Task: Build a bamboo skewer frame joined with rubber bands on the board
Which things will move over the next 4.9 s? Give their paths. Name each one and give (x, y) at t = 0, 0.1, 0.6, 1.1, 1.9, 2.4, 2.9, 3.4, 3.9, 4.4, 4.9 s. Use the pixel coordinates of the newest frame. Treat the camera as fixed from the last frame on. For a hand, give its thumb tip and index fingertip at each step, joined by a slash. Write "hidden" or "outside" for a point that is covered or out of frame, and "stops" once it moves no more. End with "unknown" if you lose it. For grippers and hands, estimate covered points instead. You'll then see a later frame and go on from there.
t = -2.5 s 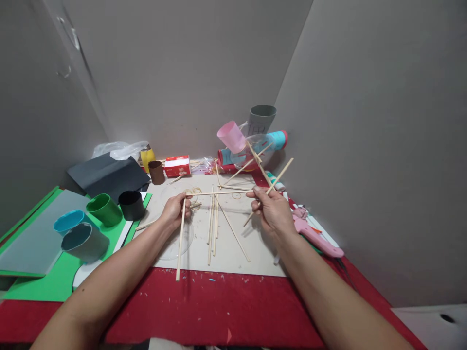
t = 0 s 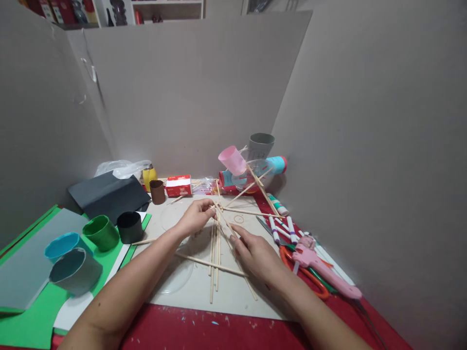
rubber-banded bamboo skewer frame: (204, 262) (204, 264) (203, 261) (203, 263) (202, 282) (202, 283) (203, 286) (201, 287) (206, 289) stops
bamboo skewer: (235, 236) (235, 238) (235, 239) (233, 260) (215, 284) (216, 289) (216, 290) (209, 293) (216, 299) stops
tan rubber band: (239, 219) (239, 219) (239, 219) (239, 219) (243, 224) (235, 226) (231, 229) (232, 236) (237, 237) stops
left hand: (219, 211)/(219, 213) (220, 209)/(219, 213) (221, 205)/(216, 213) (218, 203)/(220, 210) (230, 223)/(231, 231) (233, 229)/(233, 221) (236, 228)/(226, 230) (237, 238)/(229, 238) (241, 242)/(235, 237) (244, 246)/(241, 233) (244, 245)/(236, 237)
right hand: (233, 237)/(224, 225) (233, 237)/(225, 226) (233, 238)/(226, 227) (248, 219)/(243, 222) (245, 226)/(243, 230) (237, 222)/(239, 225) (232, 229)/(232, 234) (229, 245)/(232, 252) (238, 238)/(233, 229) (234, 238)/(239, 244) (236, 243)/(236, 241)

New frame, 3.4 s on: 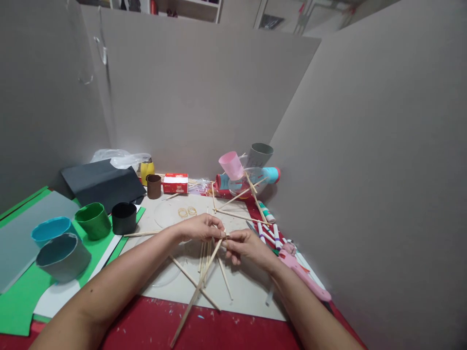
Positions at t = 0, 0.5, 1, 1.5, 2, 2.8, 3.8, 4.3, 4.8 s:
bamboo skewer: (199, 287) (205, 292) (208, 294) (207, 291) (206, 290) (211, 296) (214, 296) (214, 288) (216, 295)
left hand: (231, 237)/(223, 236) (234, 241)/(229, 236) (236, 245)/(234, 233) (237, 244)/(230, 236) (236, 241)/(229, 236) (236, 242)/(223, 237) (235, 243)/(223, 237) (232, 232)/(220, 228) (236, 241)/(224, 236)
right hand: (222, 243)/(223, 250) (231, 238)/(226, 229) (228, 236)/(231, 243) (229, 242)/(228, 241) (229, 248)/(228, 246) (233, 244)/(235, 256) (225, 240)/(229, 242) (234, 230)/(237, 231) (235, 235)/(228, 237)

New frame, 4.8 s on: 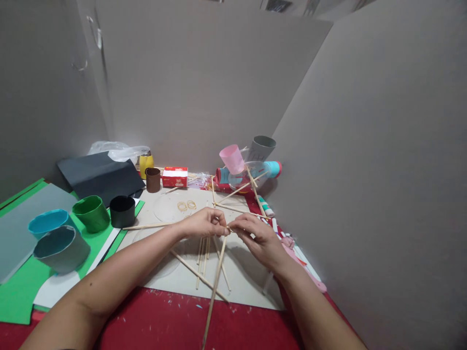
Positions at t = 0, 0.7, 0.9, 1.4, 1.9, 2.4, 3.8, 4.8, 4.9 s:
rubber-banded bamboo skewer frame: (198, 275) (204, 282) (205, 283) (204, 281) (204, 282) (204, 281) (205, 280) (211, 289) (211, 290)
bamboo skewer: (215, 286) (220, 289) (221, 287) (220, 288) (220, 286) (218, 286) (220, 288) (224, 287) (224, 287)
tan rubber band: (228, 228) (237, 232) (240, 231) (238, 232) (236, 228) (235, 226) (232, 225) (241, 229) (241, 229)
left hand: (235, 234)/(224, 230) (245, 240)/(233, 237) (248, 240)/(234, 237) (244, 238)/(233, 233) (242, 235)/(231, 231) (241, 233)/(233, 225) (236, 236)/(232, 238) (242, 238)/(239, 231) (244, 239)/(239, 235)
right hand: (235, 229)/(227, 230) (235, 221)/(237, 223) (233, 223)/(233, 224) (238, 226)/(238, 223) (240, 226)/(235, 221) (234, 234)/(237, 233) (231, 221)/(229, 222) (241, 223)/(241, 218) (241, 223)/(241, 217)

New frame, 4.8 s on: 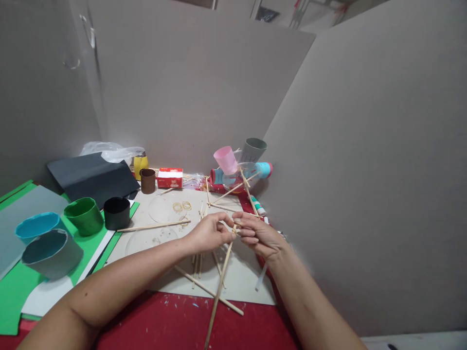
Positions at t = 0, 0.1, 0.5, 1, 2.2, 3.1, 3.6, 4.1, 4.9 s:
bamboo skewer: (220, 286) (220, 286) (219, 286) (219, 288) (219, 287) (218, 282) (216, 287) (218, 294) (214, 277)
tan rubber band: (235, 228) (235, 228) (234, 226) (235, 229) (236, 231) (234, 228) (233, 230) (242, 240) (239, 228)
left hand: (237, 237)/(233, 230) (238, 237)/(234, 234) (237, 238)/(233, 237) (237, 237)/(234, 241) (239, 237)/(232, 235) (235, 232)/(232, 232) (235, 236)/(233, 240) (243, 248)/(246, 252) (239, 235)/(241, 228)
right hand: (235, 222)/(235, 218) (235, 222)/(235, 217) (232, 218)/(236, 216) (234, 218)/(238, 218) (238, 232)/(237, 234) (237, 226)/(242, 229) (237, 227)/(234, 230) (242, 233)/(239, 234) (242, 225)/(237, 219)

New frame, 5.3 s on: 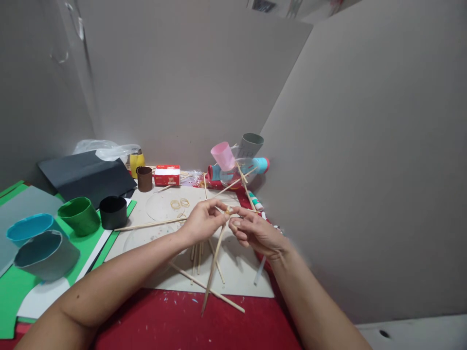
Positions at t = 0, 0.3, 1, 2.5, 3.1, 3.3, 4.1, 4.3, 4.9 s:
rubber-banded bamboo skewer frame: (205, 287) (206, 277) (190, 261) (174, 232) (168, 227) (166, 228) (159, 234) (160, 236) (163, 233)
bamboo skewer: (215, 260) (219, 253) (223, 221) (217, 215) (201, 211) (197, 204) (193, 207) stops
bamboo skewer: (215, 256) (215, 256) (215, 256) (215, 256) (215, 256) (215, 256) (216, 243) (219, 243) (228, 242)
tan rubber band: (228, 212) (218, 203) (206, 199) (196, 198) (175, 192) (171, 193) hidden hidden (166, 201)
left hand: (233, 217)/(229, 214) (223, 205)/(217, 203) (211, 195)/(207, 200) (197, 192)/(197, 200) (178, 191)/(179, 193) (173, 193)/(175, 192) (168, 191)/(166, 197) (177, 196)/(177, 198) (166, 189)/(166, 193)
right hand: (234, 222)/(229, 213) (215, 234)/(215, 234) (222, 223)/(217, 216) (222, 219)/(217, 226) (220, 253)/(222, 255) (219, 257)/(224, 258) (215, 246)/(220, 257) (220, 247)/(223, 256) (226, 245)/(229, 254)

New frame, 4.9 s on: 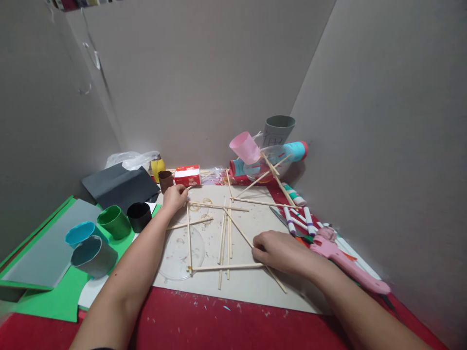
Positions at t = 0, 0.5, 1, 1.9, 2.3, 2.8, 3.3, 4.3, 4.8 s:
rubber-banded bamboo skewer frame: (189, 235) (190, 246) (194, 255) (188, 265) (188, 263) (195, 259) (195, 261) stops
bamboo skewer: (217, 207) (219, 207) (212, 210) (207, 206) (205, 200) (210, 200) (206, 195) (198, 205) (198, 205)
bamboo skewer: (254, 249) (255, 247) (254, 236) (261, 209) (287, 192) (253, 216) (245, 219) (243, 214) (237, 207)
left hand: (187, 191)/(188, 195) (205, 207)/(208, 207) (203, 212)/(202, 211) (203, 209)/(202, 211) (203, 206)/(210, 203) (209, 204)/(213, 203) (210, 197)/(211, 197) (209, 183)/(208, 191) (206, 179)/(204, 188)
right hand: (258, 248)/(262, 258) (261, 246)/(266, 256) (258, 236)/(263, 247) (259, 212)/(260, 219) (280, 199)/(278, 202) (252, 215)/(250, 222) (246, 220)/(243, 225) (248, 218)/(245, 223) (255, 215)/(251, 209)

